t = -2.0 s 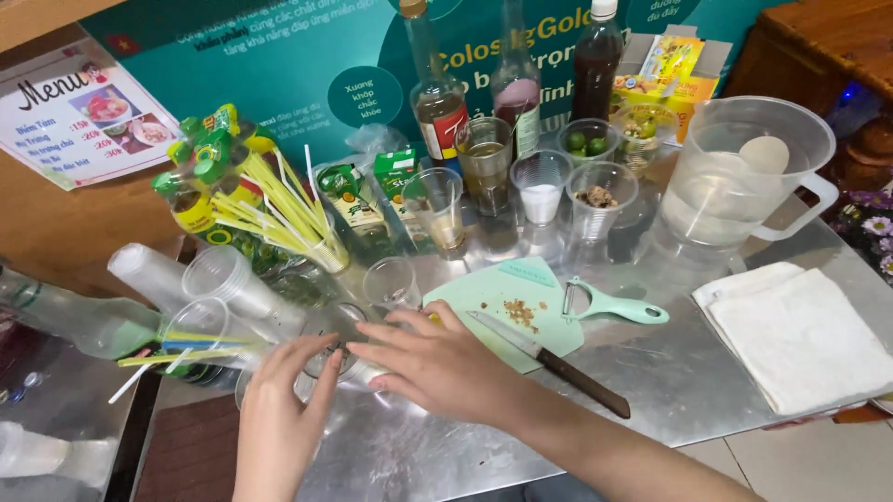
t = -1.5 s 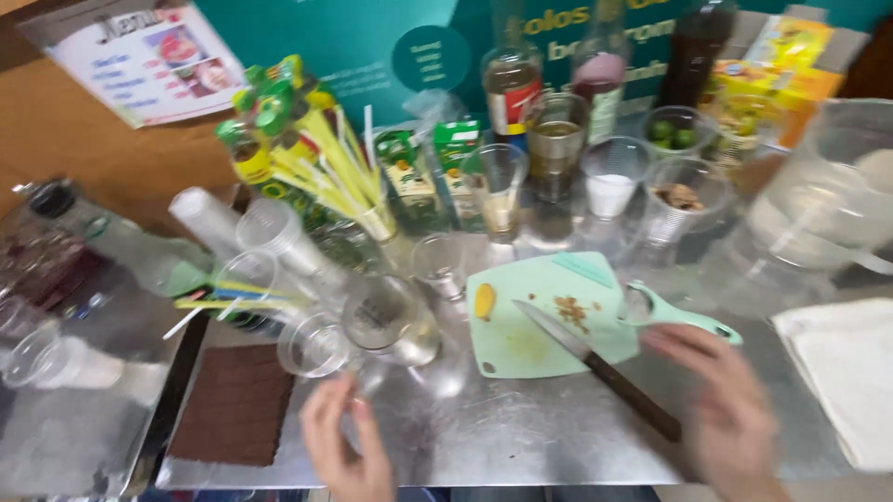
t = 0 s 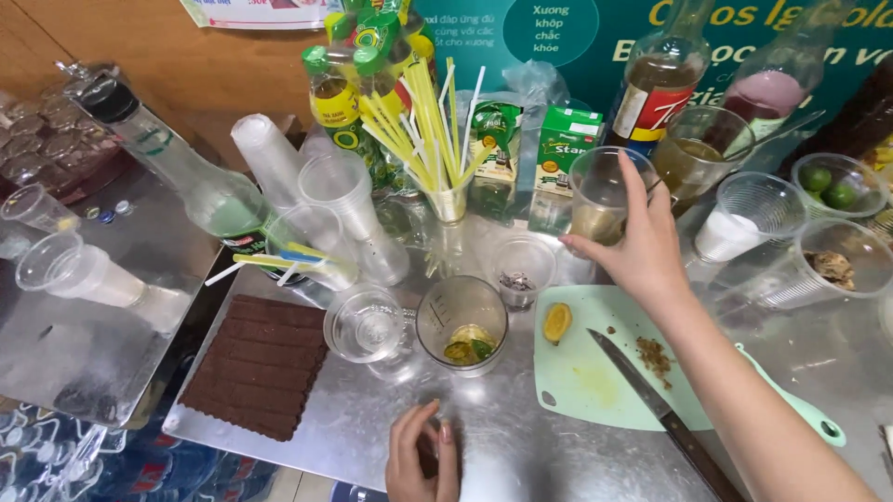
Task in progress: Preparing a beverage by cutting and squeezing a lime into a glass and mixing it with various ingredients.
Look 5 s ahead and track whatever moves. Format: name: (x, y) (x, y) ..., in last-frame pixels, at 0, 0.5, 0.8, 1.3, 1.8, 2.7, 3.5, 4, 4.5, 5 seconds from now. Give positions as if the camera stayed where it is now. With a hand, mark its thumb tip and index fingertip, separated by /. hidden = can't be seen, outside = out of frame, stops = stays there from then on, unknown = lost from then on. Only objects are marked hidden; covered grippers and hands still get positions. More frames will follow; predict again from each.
clear plastic cup for yellow syrup: (604, 195) (601, 195) (598, 211) (535, 257) (512, 272) (520, 264) (515, 258) (509, 251) (538, 309) (615, 360)
metal spoon: hidden (630, 203) (641, 212) (578, 243) (520, 271) (508, 274) (495, 275) (483, 285) (554, 308) (687, 370)
left hand: (446, 428)/(436, 406) (445, 428)/(437, 406) (444, 424)/(430, 394) (439, 421)/(429, 390) (440, 431)/(437, 398) (439, 432)/(439, 404) (439, 435)/(437, 405) (439, 435)/(437, 405) (442, 431)/(442, 402) (450, 427)/(446, 401)
right hand: (563, 239)/(619, 151) (567, 230)/(619, 151) (568, 252)/(600, 163) (544, 289)/(512, 235) (533, 288)/(466, 252) (543, 263)/(447, 258) (515, 258)/(426, 268) (511, 256)/(413, 281) (516, 373)/(516, 270) (572, 408)/(653, 349)

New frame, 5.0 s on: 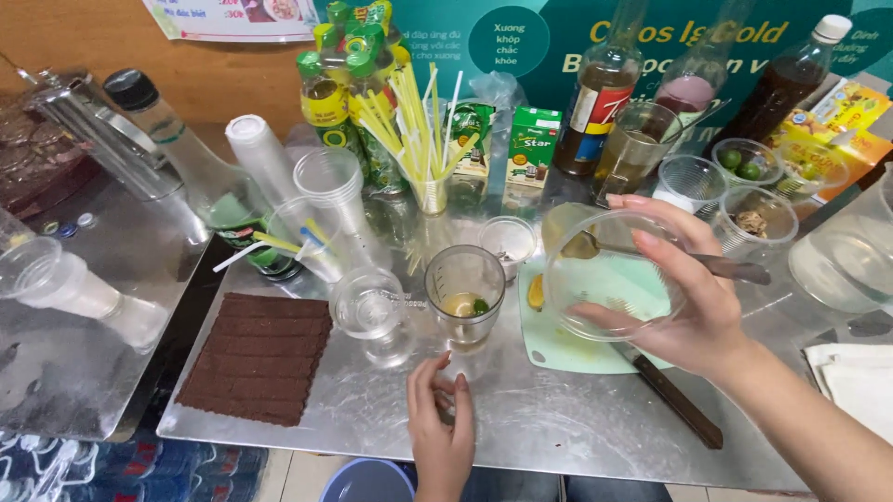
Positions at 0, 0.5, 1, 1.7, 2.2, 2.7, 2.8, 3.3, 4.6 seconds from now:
clear plastic cup for yellow syrup: (606, 271) (619, 310) (614, 363) (625, 325) (625, 343) (642, 386) (637, 385) (620, 378) (509, 359)
metal spoon: (661, 257) (653, 298) (640, 349) (647, 302) (637, 319) (649, 359) (644, 358) (626, 355) (498, 330)
clear plastic water pitcher: (848, 254) (848, 254) (848, 254) outside (864, 300) (823, 375) (824, 376) (809, 360) (849, 249)
left hand: (459, 382)/(452, 360) (488, 402)/(468, 388) (642, 411)/(555, 305) (665, 368)/(572, 279) (662, 385)/(572, 297) (667, 429)/(592, 331) (659, 430)/(589, 331) (639, 420)/(575, 329) (557, 400)/(467, 306)
right hand: (576, 315)/(639, 236) (602, 371)/(646, 260) (691, 466)/(672, 314) outside unknown

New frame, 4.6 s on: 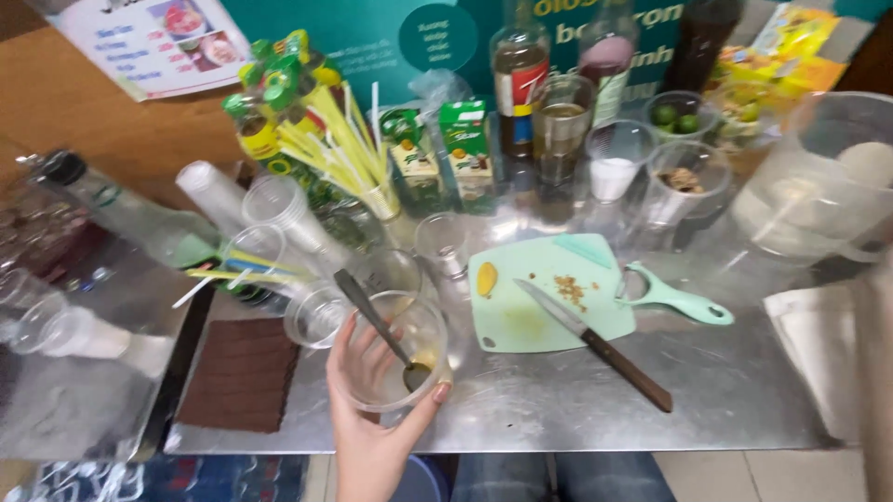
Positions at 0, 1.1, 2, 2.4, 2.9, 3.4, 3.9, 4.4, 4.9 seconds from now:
clear plastic cup for yellow syrup: (393, 354) (401, 368) (364, 377) (379, 383) (396, 383) (395, 383) (389, 382) (320, 301) (335, 276)
metal spoon: (381, 329) (396, 352) (373, 353) (393, 362) (404, 356) (387, 363) (393, 375) (433, 220) (428, 261)
clear plastic water pitcher: (816, 181) (744, 202) stops
left hand: (442, 386)/(352, 311) (437, 393)/(360, 334) (391, 389)/(313, 340) (398, 390)/(330, 354) (411, 388)/(348, 358) (410, 389)/(346, 357) (404, 392)/(339, 352) (339, 336)/(269, 274) (323, 313)/(327, 241)
right hand: outside/(887, 208) (423, 358)/(408, 365) (422, 381)/(390, 390) (432, 399)/(408, 394) (429, 401)/(410, 387) (426, 400)/(397, 389) (428, 404)/(401, 408) (508, 206)/(483, 204) (448, 254)/(432, 250)

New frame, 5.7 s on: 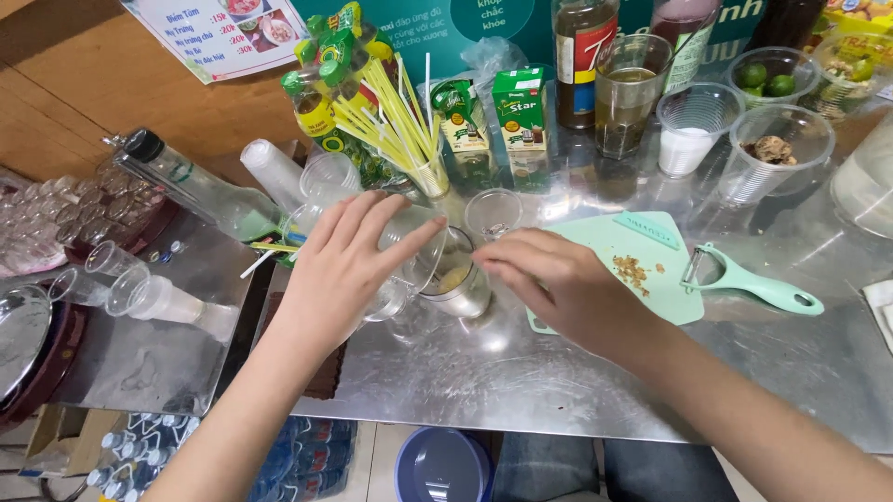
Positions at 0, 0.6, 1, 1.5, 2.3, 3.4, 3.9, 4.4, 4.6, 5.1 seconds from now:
clear plastic cup for yellow syrup: (398, 251) (378, 236) (308, 184) (416, 158) (536, 136) (526, 140) stops
metal spoon: (467, 259) (466, 262) (468, 263) (446, 254) (446, 254) (442, 280) (441, 279) (438, 279) (442, 283) (432, 280)
drinking glass with lime pieces: (455, 273) (455, 273) (455, 273) (455, 273) (455, 273) (439, 283) stops
left hand: (376, 239)/(433, 220) (379, 266)/(365, 191) (361, 236)/(271, 143) (447, 220)/(359, 89) (439, 345)/(383, 322) (480, 305)/(413, 234) (477, 296)/(416, 227) stops
right hand: (491, 262)/(471, 258) (480, 243)/(462, 244) (475, 250)/(465, 247) (481, 188)/(457, 154) (542, 149)/(553, 140) (435, 270)/(456, 281) (438, 266)/(461, 276) (440, 263)/(453, 274) (438, 269)/(449, 281) (439, 270)/(461, 285)

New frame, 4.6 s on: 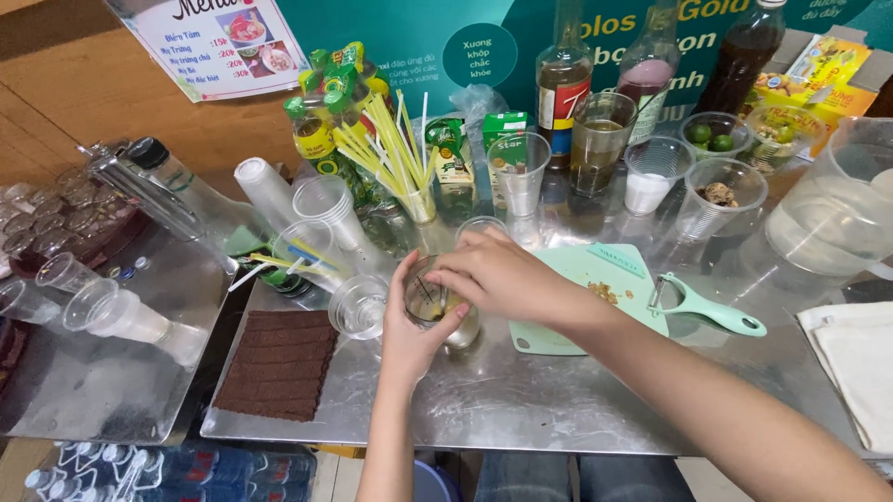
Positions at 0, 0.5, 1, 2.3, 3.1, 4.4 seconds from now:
metal spoon: (442, 296) (432, 293) (433, 294) (450, 298) (486, 322) (516, 265)
drinking glass with lime pieces: (438, 298) (439, 299) (437, 298) (442, 300) (460, 310) (461, 310)
left hand: (474, 308)/(416, 250) (472, 309)/(416, 251) (474, 310)/(417, 253) (474, 307)/(407, 258) (502, 331)/(423, 266) (501, 331)/(422, 269)
right hand: (439, 283)/(447, 296) (439, 285)/(457, 300) (444, 281)/(464, 304) (448, 279)/(461, 301) (510, 301)/(493, 312) (588, 229)/(563, 242)

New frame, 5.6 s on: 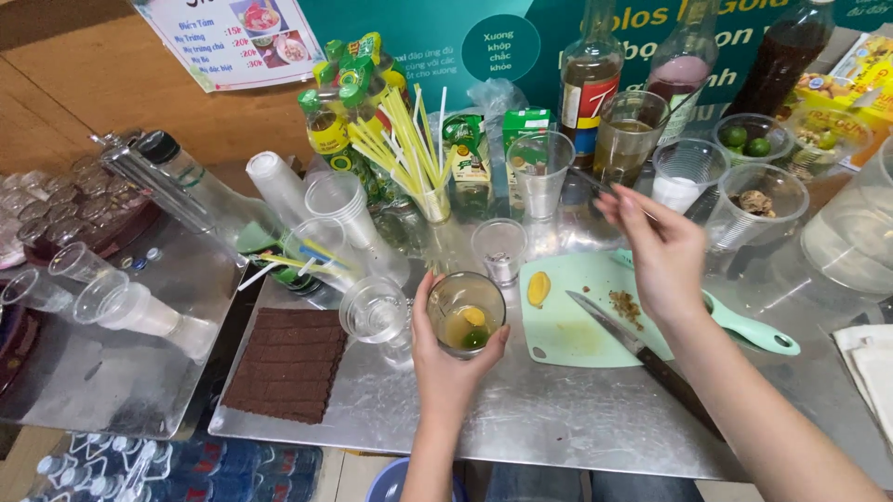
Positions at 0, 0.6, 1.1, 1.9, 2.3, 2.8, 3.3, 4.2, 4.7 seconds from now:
metal spoon: (593, 184) (544, 160) (552, 165) stops
long metal spoon: (667, 113) (667, 113) (667, 113) (642, 102) (675, 93) (523, 252) (453, 304) (452, 303) (465, 307)
left hand: (502, 332)/(430, 275) (494, 325)/(424, 272) (494, 323)/(423, 269) (492, 325)/(421, 270) (493, 324)/(422, 270) (503, 324)/(416, 264) (506, 313)/(415, 247) (501, 312)/(423, 249) (495, 312)/(417, 252)
right hand: (621, 209)/(614, 189) (567, 185)/(560, 164) (593, 167)/(619, 118) (655, 82)/(643, 81) (760, 28)/(734, 43) (577, 207)/(551, 216) (458, 296)/(468, 311) (467, 290)/(467, 308) (471, 291)/(464, 304)

